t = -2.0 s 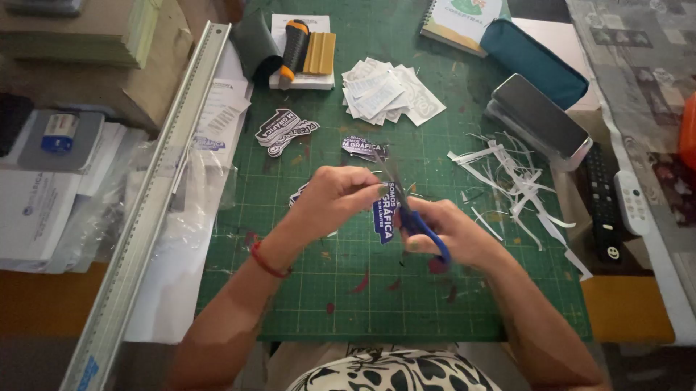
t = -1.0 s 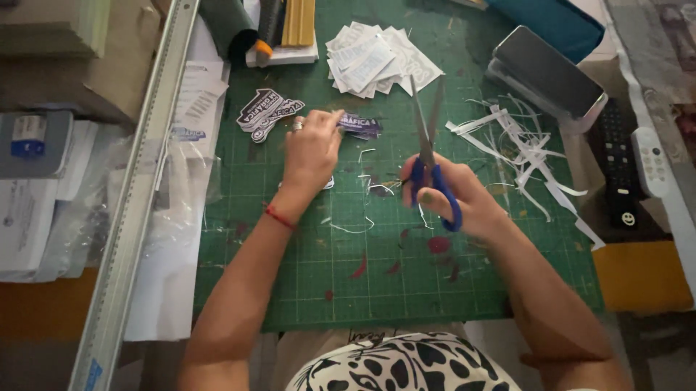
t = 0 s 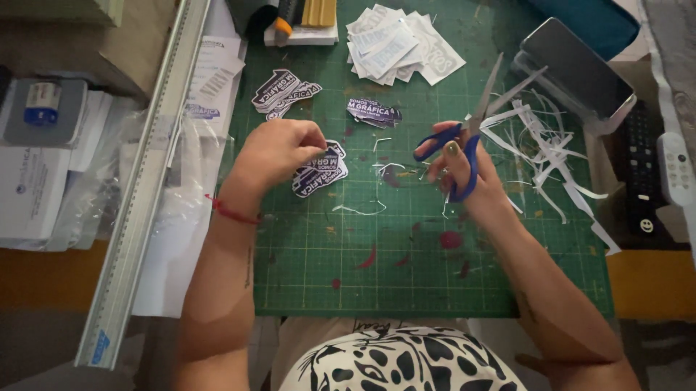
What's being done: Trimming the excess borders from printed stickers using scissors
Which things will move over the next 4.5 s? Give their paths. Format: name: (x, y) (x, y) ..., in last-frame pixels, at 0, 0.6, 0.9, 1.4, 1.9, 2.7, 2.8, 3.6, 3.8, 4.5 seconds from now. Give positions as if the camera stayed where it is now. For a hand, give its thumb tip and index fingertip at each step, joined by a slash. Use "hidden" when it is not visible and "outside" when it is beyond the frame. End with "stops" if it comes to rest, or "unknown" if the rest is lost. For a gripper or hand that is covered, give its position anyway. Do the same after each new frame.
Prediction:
blue-handled scissors: (470, 135) (414, 172) (403, 177) (407, 174) (410, 174) (410, 173) (410, 173) (412, 172) (412, 172) (422, 168)
purple M Gráfica sticker: (321, 173) (365, 135) (378, 137) (385, 143) (388, 144) (389, 148) (389, 148) (391, 152) (390, 153) (397, 145)
left hand: (320, 154)/(319, 149) (352, 127)/(370, 112) (364, 125)/(381, 113) (372, 134)/(388, 118) (374, 137)/(389, 121) (376, 137)/(393, 125) (377, 137)/(394, 123) (378, 141)/(396, 126) (377, 139)/(396, 124) (385, 147)/(392, 108)
right hand: (447, 143)/(435, 130) (395, 202)/(389, 189) (389, 217)/(386, 200) (393, 212)/(390, 198) (393, 210)/(390, 197) (391, 210)/(388, 197) (393, 212)/(390, 196) (395, 211)/(392, 195) (396, 209)/(394, 197) (404, 203)/(400, 191)

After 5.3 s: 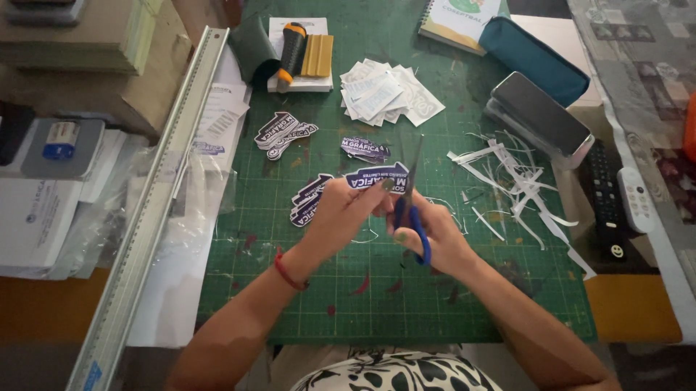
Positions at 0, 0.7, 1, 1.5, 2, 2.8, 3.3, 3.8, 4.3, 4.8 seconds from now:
blue-handled scissors: (407, 199) (398, 205) (399, 205) (399, 205) (402, 203) (406, 200) (407, 198) (405, 200) (395, 213) (394, 210)
purple M Gráfica sticker: (380, 179) (372, 173) (373, 175) (375, 176) (378, 177) (382, 178) (385, 158) (382, 158) (390, 161) (391, 163)
left hand: (383, 188)/(388, 215) (380, 181)/(373, 209) (385, 184)/(370, 216) (381, 184)/(371, 213) (392, 186)/(376, 219) (389, 193)/(382, 216) (377, 181)/(380, 192) (371, 179)/(376, 190) (367, 171)/(369, 189) (371, 173)/(372, 187)
right hand: (384, 235)/(383, 216) (386, 243)/(383, 230) (382, 240)/(375, 221) (383, 246)/(378, 228) (384, 243)/(386, 229) (386, 237)/(387, 227) (390, 236)/(386, 219) (390, 238)/(390, 224) (380, 249)/(389, 238) (382, 254)/(379, 232)

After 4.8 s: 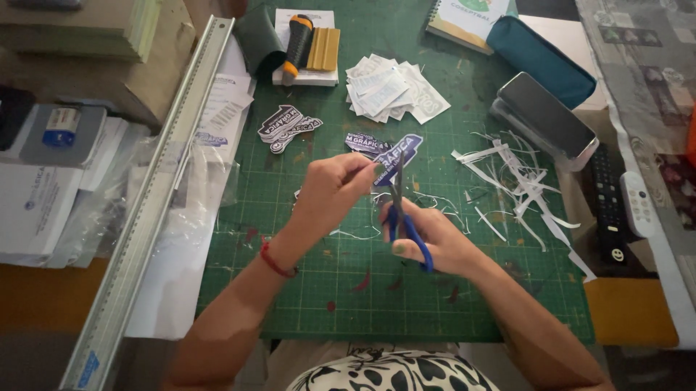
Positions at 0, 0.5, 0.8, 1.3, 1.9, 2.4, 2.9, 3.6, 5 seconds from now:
blue-handled scissors: (397, 206) (396, 207) (396, 206) (395, 205) (394, 205) (410, 197) (409, 197) (412, 196) (423, 192)
purple M Gráfica sticker: (396, 159) (398, 164) (399, 167) (403, 166) (401, 166) (398, 158) (397, 158) (403, 164) (412, 176)
left hand: (375, 168)/(376, 183) (378, 172)/(376, 184) (378, 172)/(375, 184) (374, 172)/(369, 182) (377, 170)/(372, 180) (391, 184)/(382, 208) (390, 184)/(384, 208) (396, 190)/(389, 215) (407, 200)/(401, 225)
right hand: (384, 249)/(381, 228) (384, 249)/(381, 229) (384, 250)/(385, 237) (387, 249)/(385, 236) (384, 248)/(389, 234) (392, 241)/(388, 227) (397, 238)/(390, 226) (388, 234)/(386, 216) (401, 230)/(401, 219)

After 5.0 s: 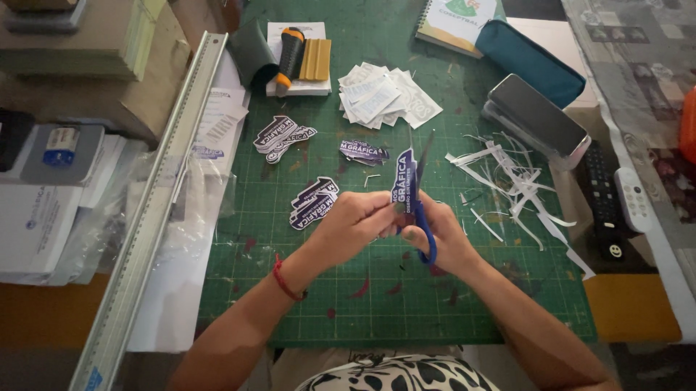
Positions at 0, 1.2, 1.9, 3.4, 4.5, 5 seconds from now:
blue-handled scissors: (415, 195) (411, 193) (398, 204) (388, 212) (401, 204) (400, 203)
purple M Gráfica sticker: (405, 180) (384, 169) (380, 186) (366, 192) (389, 204) (391, 206)
left hand: (400, 204)/(395, 229) (364, 184)/(370, 202) (383, 186)/(381, 205) (367, 196)/(365, 207) (393, 206)/(390, 225) (389, 204)/(390, 224)
right hand: (395, 234)/(396, 223) (397, 225)/(395, 216) (384, 242)/(374, 219) (383, 257)/(376, 236) (386, 248)/(380, 230) (386, 248)/(376, 226)

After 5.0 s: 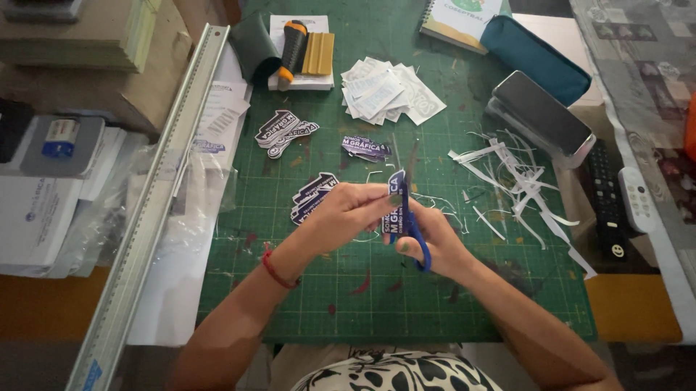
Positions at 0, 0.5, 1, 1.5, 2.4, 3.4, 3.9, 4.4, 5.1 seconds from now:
purple M Gráfica sticker: (395, 204) (398, 205) (387, 195) (372, 181) (377, 185) (368, 181) (363, 178) stops
left hand: (393, 202)/(394, 222) (391, 203)/(391, 222) (381, 191)/(377, 212) (370, 183)/(385, 172) (372, 187)/(393, 158) (365, 183)/(377, 164) (356, 175)/(371, 168) stops
right hand: (390, 247)/(380, 224) (390, 245)/(385, 226) (392, 240)/(392, 229) (390, 233)/(393, 221) (389, 236)/(385, 214) (387, 242)/(389, 228) (384, 244)/(392, 235) (386, 245)/(396, 237) (385, 242)/(398, 237)

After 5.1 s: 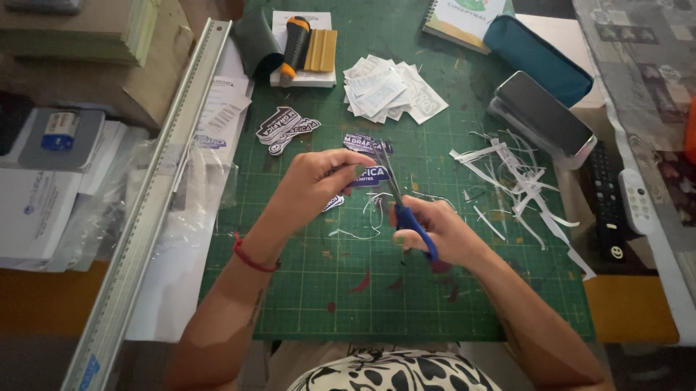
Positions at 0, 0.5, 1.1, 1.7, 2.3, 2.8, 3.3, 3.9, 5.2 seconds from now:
blue-handled scissors: (399, 202) (409, 191) (401, 199) (400, 201) (402, 196) (396, 205) (395, 206) (395, 207) (401, 203)
purple M Gráfica sticker: (363, 175) (372, 158) (365, 162) (370, 168) (371, 162) (375, 154) (380, 163) (380, 164) (387, 165)
left hand: (356, 172)/(371, 166) (366, 164)/(362, 137) (359, 162)/(358, 186) (367, 168)/(358, 196) (363, 172)/(358, 189) (361, 166)/(366, 175) (370, 171)/(371, 179) (368, 169)/(371, 179) (379, 176)/(378, 183)
right hand: (386, 240)/(399, 236) (392, 230)/(396, 223) (386, 239)/(393, 226) (387, 241)/(389, 226) (388, 236)/(395, 226) (385, 245)/(393, 233) (381, 249)/(384, 231) (386, 249)/(388, 235) (385, 247)/(383, 226)

